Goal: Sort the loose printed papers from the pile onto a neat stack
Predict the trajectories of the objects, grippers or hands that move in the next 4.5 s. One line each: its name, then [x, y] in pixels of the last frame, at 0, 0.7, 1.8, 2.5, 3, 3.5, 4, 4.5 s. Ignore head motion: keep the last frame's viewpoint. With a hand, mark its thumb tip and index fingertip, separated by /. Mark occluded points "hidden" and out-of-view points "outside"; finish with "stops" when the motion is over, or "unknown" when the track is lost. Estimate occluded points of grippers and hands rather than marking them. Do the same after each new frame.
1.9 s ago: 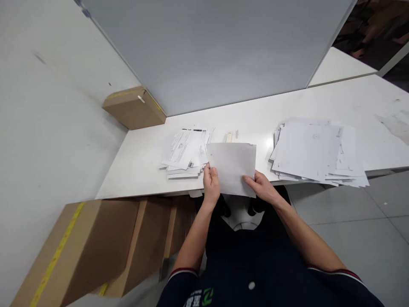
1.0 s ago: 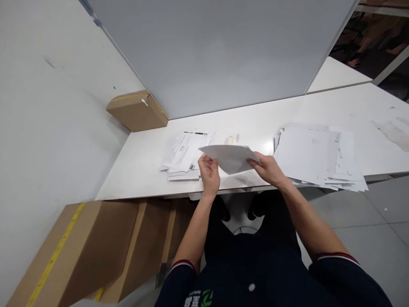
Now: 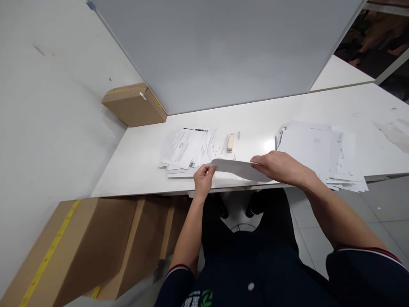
blank white paper sheets: [239, 169] [245, 169] hidden [309, 151] stops
paper sheets with text and scribbles: [185, 148] [185, 148] [185, 148] [184, 143] [191, 147] [187, 148] [186, 155] [187, 157]
small pile of loose papers: [186, 154] [186, 154] [186, 154] [186, 154] [190, 152] [188, 154] [187, 161] [189, 163]
left hand: [215, 167]/[215, 167] [225, 153]/[229, 145] [207, 152]/[201, 143] [185, 154]/[180, 149] [198, 158]/[187, 149] [172, 147]/[163, 152] [174, 160]/[172, 162] [194, 178]/[188, 167]

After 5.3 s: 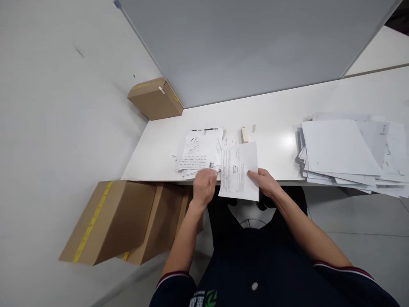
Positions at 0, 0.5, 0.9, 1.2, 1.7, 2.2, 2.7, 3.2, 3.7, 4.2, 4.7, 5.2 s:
paper sheets with text and scribbles: [239, 171] [244, 173] [246, 174] [250, 173] [255, 159] [251, 154] [248, 151] [255, 161] [250, 163] [255, 158] [271, 168] [267, 161]
left hand: [218, 175]/[219, 172] [206, 164]/[206, 168] [214, 168]/[216, 169] [261, 197]/[261, 199] [235, 162]/[226, 151] [235, 157]/[234, 151] [232, 155]/[234, 153] [238, 158]/[238, 155] [243, 166]/[244, 164] [240, 162]/[239, 160] [240, 157]/[238, 149] [241, 147]/[244, 137]
right hand: [247, 171]/[243, 172] [252, 174]/[247, 174] [256, 174]/[250, 173] [264, 171]/[257, 173] [270, 175]/[263, 168] [264, 162]/[260, 154] [264, 161]/[258, 158] [272, 167]/[266, 165] [276, 157]/[268, 160] [277, 158]/[277, 162] [279, 171]/[279, 173] [274, 163]/[274, 165]

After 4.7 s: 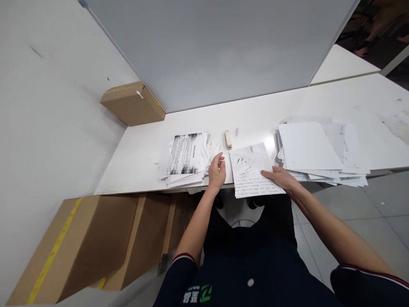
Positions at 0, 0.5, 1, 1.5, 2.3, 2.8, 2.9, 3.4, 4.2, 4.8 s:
paper sheets with text and scribbles: [254, 171] [250, 163] [252, 164] [313, 150] [309, 149] stops
black-streaked printed sheets: [185, 154] [185, 154] [185, 154] [185, 154] [188, 154] [210, 155] [214, 155] [229, 159] [246, 155] [239, 152]
left hand: [224, 162]/[223, 154] [225, 151]/[228, 141] [226, 154]/[229, 143] [199, 172]/[193, 162] [192, 169]/[193, 169] [211, 180]/[199, 170] [205, 178]/[192, 167] [201, 163]/[212, 162] [227, 162]/[226, 151] [221, 157]/[205, 141]
right hand: [261, 172]/[262, 175] [256, 165]/[257, 167] [259, 167]/[258, 168] [339, 144]/[356, 137] [218, 169]/[215, 173] [220, 155]/[217, 152] [223, 154]/[220, 150] [248, 165]/[243, 163] [256, 158]/[254, 153] [262, 150]/[258, 151]

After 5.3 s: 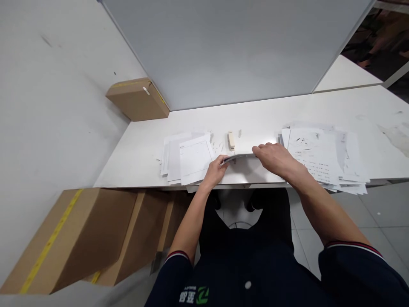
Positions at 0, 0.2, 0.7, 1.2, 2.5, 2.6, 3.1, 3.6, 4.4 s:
black-streaked printed sheets: [240, 156] [241, 157] [248, 159] [253, 167] [315, 150] [312, 154] stops
white sheets with rectangular outline: [196, 159] [196, 159] [196, 159] [196, 159] [199, 157] [198, 158] [196, 159] [213, 165] [234, 164]
left hand: [229, 163]/[230, 158] [228, 161]/[230, 158] [222, 157]/[223, 155] [223, 153]/[226, 147] [211, 179]/[207, 165] [212, 178]/[209, 166] [207, 176]/[206, 169] [192, 177]/[192, 173] [219, 162]/[212, 148]
right hand: [267, 154]/[258, 156] [269, 154]/[260, 156] [263, 157]/[264, 159] [261, 169]/[261, 171] [330, 149]/[331, 147] [337, 146]/[346, 142] [219, 161]/[222, 163] [232, 167]/[236, 170] [264, 152]/[258, 157]

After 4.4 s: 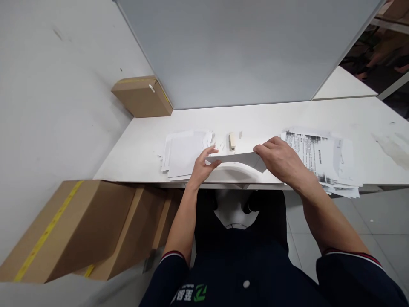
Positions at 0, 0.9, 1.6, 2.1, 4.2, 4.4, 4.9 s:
white sheets with rectangular outline: [238, 159] [238, 158] [246, 183] [255, 160] hidden [302, 150] [302, 150]
left hand: [221, 161]/[214, 147] [225, 161]/[227, 160] [227, 164]/[225, 160] [229, 152]/[224, 147] [205, 167]/[197, 158] [202, 169]/[195, 160] [192, 166]/[194, 171]
right hand: [265, 152]/[258, 156] [256, 154]/[258, 156] [258, 179]/[257, 182] [270, 164]/[275, 169] unknown

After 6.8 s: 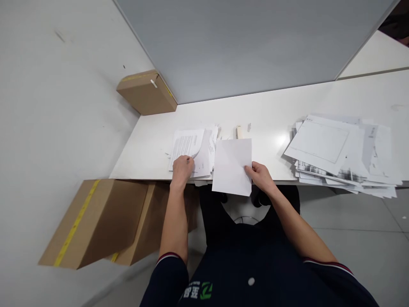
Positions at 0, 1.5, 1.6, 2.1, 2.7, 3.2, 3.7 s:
plain and typed paper sheets: [232, 166] [245, 146] [244, 146] [241, 152] [241, 154] [244, 154] [263, 177]
left hand: [191, 158]/[192, 161] [226, 151]/[224, 142] [225, 151]/[225, 145] [221, 149]/[221, 147] [233, 154]/[234, 154] [232, 154]/[233, 153] [233, 160]/[233, 157]
right hand: [247, 168]/[246, 171] [259, 150]/[257, 145] [260, 150]/[257, 145] [261, 150]/[256, 148] [266, 146]/[259, 148] [264, 147]/[263, 149] [276, 172]/[275, 175]

